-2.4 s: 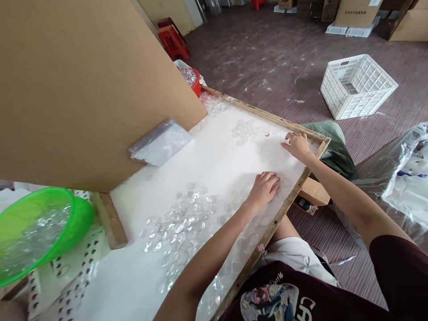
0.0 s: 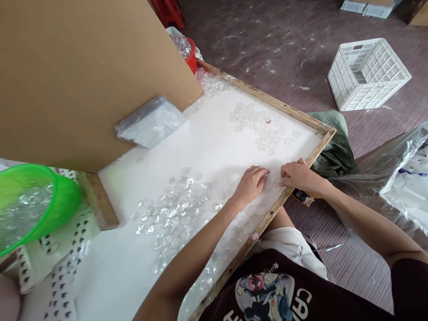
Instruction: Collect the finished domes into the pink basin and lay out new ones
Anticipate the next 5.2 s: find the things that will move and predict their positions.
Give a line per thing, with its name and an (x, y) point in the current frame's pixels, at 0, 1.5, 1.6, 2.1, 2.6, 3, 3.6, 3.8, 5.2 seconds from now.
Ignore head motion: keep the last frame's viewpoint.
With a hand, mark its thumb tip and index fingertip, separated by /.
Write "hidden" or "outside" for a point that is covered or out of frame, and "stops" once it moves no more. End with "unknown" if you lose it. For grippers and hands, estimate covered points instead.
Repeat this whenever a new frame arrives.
left hand: (266, 176)/(272, 174) (258, 175)/(261, 172) (256, 177)/(259, 175) (264, 186)/(267, 182) (264, 192)/(266, 186) (264, 202)/(269, 199) (259, 192)/(261, 188) (253, 186)/(258, 183) (269, 203)/(271, 195)
right hand: (281, 182)/(284, 180) (273, 192)/(274, 187) (274, 191)/(274, 186) (284, 180)/(278, 182) (278, 186)/(272, 182) (282, 176)/(279, 178) (272, 179)/(268, 180) (269, 180)/(264, 182) (277, 173)/(272, 173)

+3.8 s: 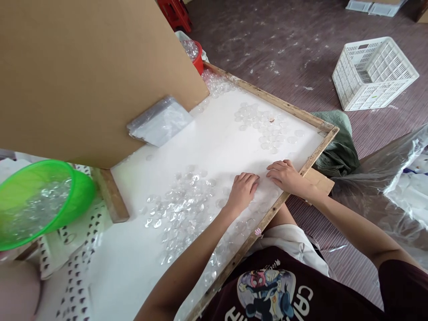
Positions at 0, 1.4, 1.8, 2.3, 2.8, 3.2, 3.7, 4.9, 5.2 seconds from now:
clear plastic domes: hidden hidden hidden (268, 163) (281, 152) (273, 150) (276, 158) (272, 143) (265, 140)
left hand: (257, 183)/(261, 181) (271, 200)/(274, 192) (267, 193)/(270, 185) (282, 188)/(281, 166) (289, 161)/(289, 161) (280, 155)/(280, 159) (286, 184)/(286, 162) (287, 163)/(279, 142) (284, 159)/(270, 139)
right hand: (272, 178)/(267, 179) (280, 170)/(275, 170) (289, 155)/(284, 155) (311, 139)/(307, 138) (312, 140)/(309, 138) stops

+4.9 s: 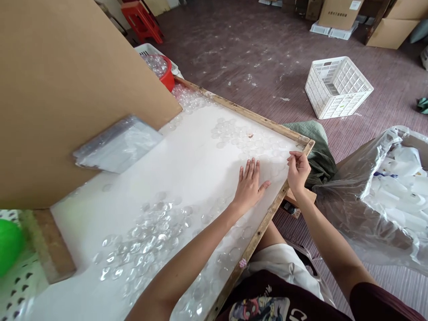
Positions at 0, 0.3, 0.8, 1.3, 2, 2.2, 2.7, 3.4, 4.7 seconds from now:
clear plastic domes: (253, 161) (245, 158) (243, 150) hidden hidden hidden hidden hidden hidden
left hand: (269, 181)/(260, 160) (266, 176)/(251, 156) (257, 174)/(244, 154) (240, 225)/(223, 196) (227, 212)/(225, 202) (225, 196)/(223, 189) (214, 192)/(214, 184) (211, 205)/(215, 199) (225, 207)/(230, 202)
right hand: (293, 156)/(290, 155) (293, 156)/(290, 154) (293, 156)/(290, 154) (275, 163)/(272, 162) (253, 193)/(246, 193) (247, 200)/(242, 201) (255, 192)/(249, 192) (257, 181)/(248, 180) (243, 192)/(239, 195)

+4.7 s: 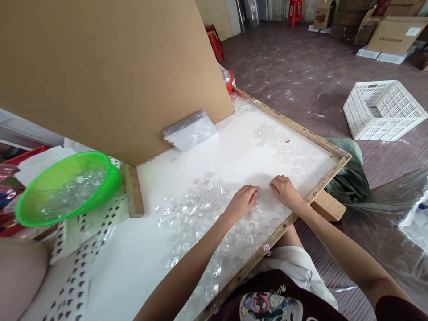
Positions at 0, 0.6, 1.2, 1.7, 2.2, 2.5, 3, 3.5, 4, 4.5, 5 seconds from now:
clear plastic domes: (263, 193) (265, 195) (263, 196) (263, 192) (257, 190) (258, 187) (273, 166) (267, 165) (268, 152) (273, 157) (273, 157)
left hand: (257, 195)/(261, 191) (255, 194)/(261, 193) (259, 200)/(264, 198) (260, 199)/(262, 199) (253, 193)/(254, 185) (272, 202)/(261, 176) (287, 180)/(278, 159) (283, 178)/(271, 159) (278, 161)/(267, 145) (252, 207)/(248, 185) (271, 214)/(275, 203)
right hand: (273, 186)/(269, 188) (277, 183)/(274, 178) (268, 198)/(265, 197) (272, 194)/(267, 189) (279, 191)/(275, 188) (302, 180)/(299, 178) (303, 179)/(299, 179) (302, 180)/(298, 180) (303, 179)/(299, 180) (298, 186)/(295, 183) (289, 198)/(286, 194)

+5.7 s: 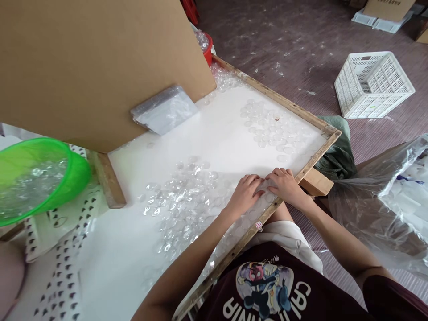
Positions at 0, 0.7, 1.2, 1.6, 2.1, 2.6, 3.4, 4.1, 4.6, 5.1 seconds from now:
left hand: (260, 189)/(265, 182) (273, 183)/(279, 173) (273, 183)/(278, 172) (269, 198)/(273, 194) (262, 194)/(268, 186) (264, 194)/(267, 187) (265, 179)/(271, 177) (276, 183)/(276, 178) (270, 180)/(273, 179) (272, 195)/(272, 173)
right hand: (270, 186)/(267, 180) (298, 164)/(294, 165) (315, 167)/(311, 167) (297, 169)/(293, 169) (289, 173)/(285, 173) (287, 172)/(284, 172) (293, 163)/(289, 163) stops

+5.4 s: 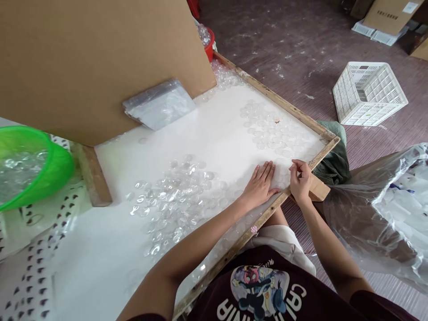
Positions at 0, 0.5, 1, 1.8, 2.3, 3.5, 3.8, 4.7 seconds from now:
left hand: (281, 190)/(277, 166) (272, 196)/(278, 189) (268, 190)/(271, 182) (263, 198)/(265, 193) (262, 204)/(263, 204) (258, 205)/(263, 199) (252, 203)/(259, 199) (254, 198)/(259, 197)
right hand: (294, 166)/(291, 163) (292, 166)/(288, 164) (291, 166)/(287, 164) (291, 167)/(287, 165) (290, 169)/(287, 167) (288, 172)/(289, 166) (287, 169)/(285, 167) (320, 133)/(347, 118)

